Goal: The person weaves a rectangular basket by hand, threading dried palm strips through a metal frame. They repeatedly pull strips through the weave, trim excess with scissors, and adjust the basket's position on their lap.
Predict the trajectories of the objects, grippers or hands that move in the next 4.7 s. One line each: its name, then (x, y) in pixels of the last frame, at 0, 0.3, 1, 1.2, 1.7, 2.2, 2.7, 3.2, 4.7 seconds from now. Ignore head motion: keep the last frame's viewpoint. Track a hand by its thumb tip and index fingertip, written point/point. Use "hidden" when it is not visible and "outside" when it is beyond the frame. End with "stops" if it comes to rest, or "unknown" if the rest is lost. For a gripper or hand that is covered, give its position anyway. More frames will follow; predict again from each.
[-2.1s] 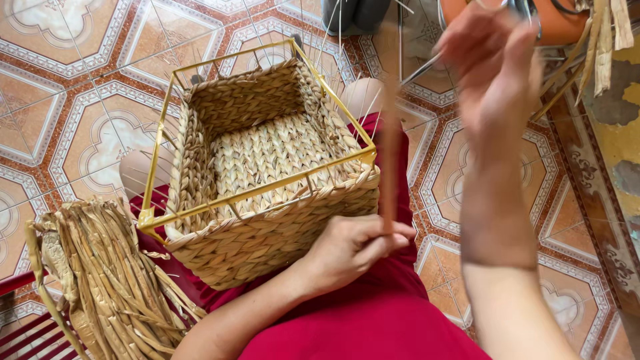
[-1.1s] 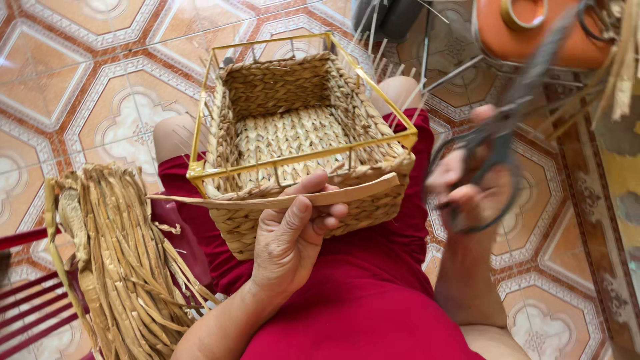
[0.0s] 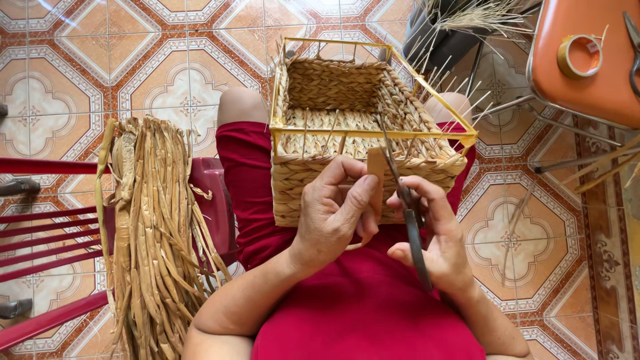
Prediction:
single dried palm strip: (374, 195) (379, 188) (384, 192) (384, 220) (378, 226) (375, 226) (375, 228) (372, 235) (441, 224)
black-handled scissors: (407, 210) (404, 213) (414, 209) (532, 150) (598, 127) (595, 123) (607, 178) (619, 236) (550, 155)
orange padded chair: (590, 65) (590, 65) (590, 65) (590, 65) (623, 73) (616, 77) (616, 96) (596, 125) (525, 131)
left hand: (369, 181)/(374, 182) (374, 179)/(377, 180) (381, 180)/(380, 183) (378, 189)/(378, 191) (368, 197)/(368, 199) (366, 199)/(365, 202) (368, 201)/(368, 203) (367, 207)/(366, 209) (319, 229)/(314, 225)
right hand: (389, 253)/(408, 179) (386, 258)/(400, 188) (398, 240)/(416, 185) (502, 171)/(514, 143) (611, 97)/(630, 111) (616, 95)/(612, 96) (626, 152)/(632, 146) (611, 214)/(634, 220) (565, 218)/(553, 216)

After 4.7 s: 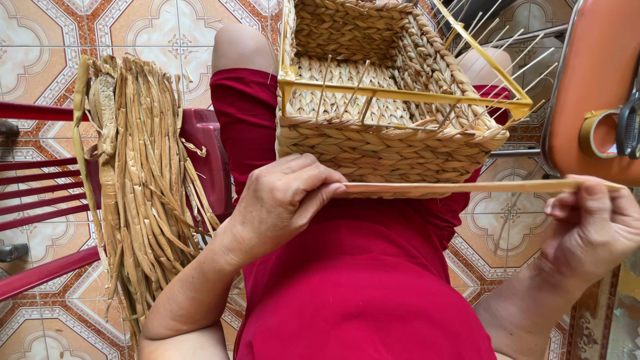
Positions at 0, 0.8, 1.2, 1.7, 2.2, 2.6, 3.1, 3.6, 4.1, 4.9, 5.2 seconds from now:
single dried palm strip: (470, 187) (430, 163) (419, 155) (386, 119) (386, 122) (394, 133) (399, 135) (378, 169) (486, 140) (554, 81) (432, 212)
left hand: (341, 185)/(336, 181) (359, 124)/(378, 108) (375, 116)/(375, 116) (338, 126)/(359, 87) (361, 112)/(349, 112) (342, 121)/(327, 123) (358, 132)/(375, 109) (382, 117)/(381, 106) (369, 128)/(380, 109) (376, 127)/(376, 117) (372, 130)/(377, 121)
right hand: (600, 187)/(585, 185) (450, 171)/(451, 159) (445, 167)/(452, 150) (407, 126)/(408, 115) (404, 126)/(411, 121) (376, 125)/(385, 119) (424, 143)/(423, 134) (387, 201)/(388, 187) (479, 122)/(475, 103) (570, 54)/(562, 28) (432, 197)/(437, 172)

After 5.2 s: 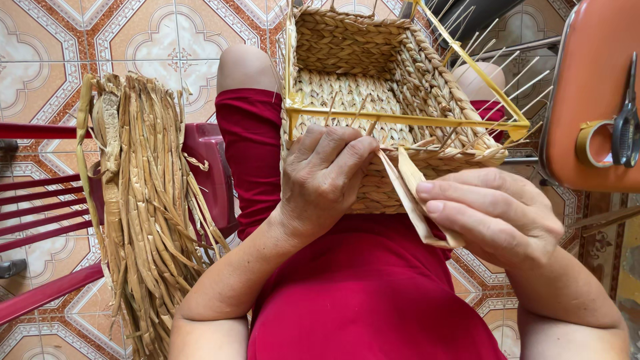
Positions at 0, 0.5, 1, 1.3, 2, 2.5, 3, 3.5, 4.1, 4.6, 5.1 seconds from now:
single dried palm strip: (428, 232) (439, 175) (431, 92) (426, 49) (407, 54) (408, 49) (402, 54) (373, 149) (341, 193) (351, 179) (354, 198)
left hand: (367, 150)/(372, 141) (372, 153)/(375, 143) (368, 157)/(374, 145) (351, 185)/(371, 160) (350, 178)/(369, 154) (352, 177)/(368, 157) (373, 175)/(361, 159) (348, 211)/(333, 212) (323, 252)/(323, 214) (340, 203)/(348, 208) (346, 246)/(345, 239)
right hand: (427, 218)/(431, 193) (418, 128)/(413, 104) unknown

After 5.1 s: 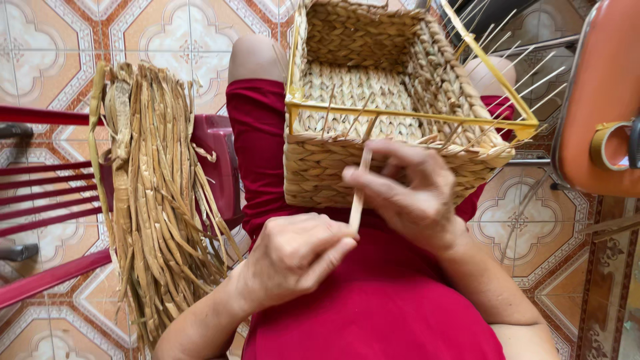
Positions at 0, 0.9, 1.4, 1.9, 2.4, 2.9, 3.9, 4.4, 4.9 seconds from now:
single dried palm strip: (359, 195) (448, 239) (458, 255) outside (432, 188) (430, 156) (431, 68) (416, 72) (409, 93)
left hand: (349, 243)/(348, 236) (342, 352)/outside (372, 143)/(383, 127) (377, 125)/(382, 115) (373, 134)/(379, 127) (381, 140)/(372, 134) (376, 177)/(394, 154) (376, 180)/(393, 159) (397, 172)/(388, 162)
right hand: (362, 177)/(364, 163) (404, 173)/(404, 156) (406, 210)/(407, 194) (482, 18)/outside (432, 162)/(441, 152) (426, 120)/(428, 107) (413, 92)/(406, 97) (394, 104)/(393, 112) (413, 112)/(406, 103)

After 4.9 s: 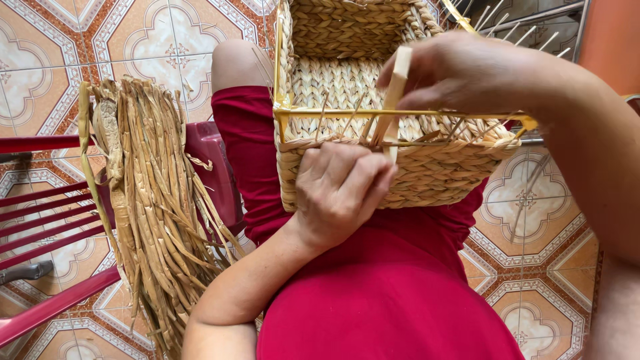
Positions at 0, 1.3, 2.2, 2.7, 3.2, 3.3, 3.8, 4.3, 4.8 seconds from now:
single dried palm strip: (398, 80) hidden (391, 179) (403, 47) (434, 37) (436, 39) (411, 49) (403, 69) (393, 101)
left hand: (392, 166)/(381, 158) (369, 147)/(386, 131) (385, 139)/(374, 126) (362, 161)/(362, 148) (394, 136)/(385, 123) (394, 138)/(385, 127) (374, 173)/(389, 153) (376, 171)/(391, 150) (374, 163)/(385, 146)
right hand: (404, 100)/(396, 91) (549, 159)/(530, 147) (376, 110)/(369, 108) (402, 13)/(401, 24) outside (487, 12)/(488, 1) (413, 41)/(404, 57) (393, 71)/(388, 80) (380, 111)/(379, 117)

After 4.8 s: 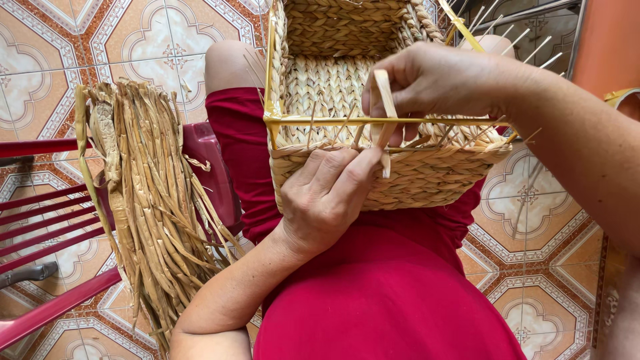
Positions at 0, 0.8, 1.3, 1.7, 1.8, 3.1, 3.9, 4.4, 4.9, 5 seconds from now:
single dried palm strip: (385, 100) (408, 239) (490, 111) (468, 113) (457, 125) (393, 74) (395, 76) (392, 77) (392, 79) (391, 86)
left hand: (366, 164)/(375, 146) (370, 145)/(374, 133) (366, 153)/(394, 140) (372, 153)/(381, 123) (374, 155)/(380, 123) (360, 172)/(379, 150) (362, 174)/(380, 155) (361, 176)/(381, 156) (375, 168)/(374, 155) (384, 165)/(372, 153)
right hand: (372, 110)/(372, 116) (456, 315)/(465, 318) (585, 106)/(571, 114) (409, 91)/(379, 76) (401, 128)/(369, 113) (381, 80)/(371, 88) (377, 111)/(373, 114) (376, 137)/(373, 136) (376, 136)/(368, 135) (384, 138)/(380, 131)

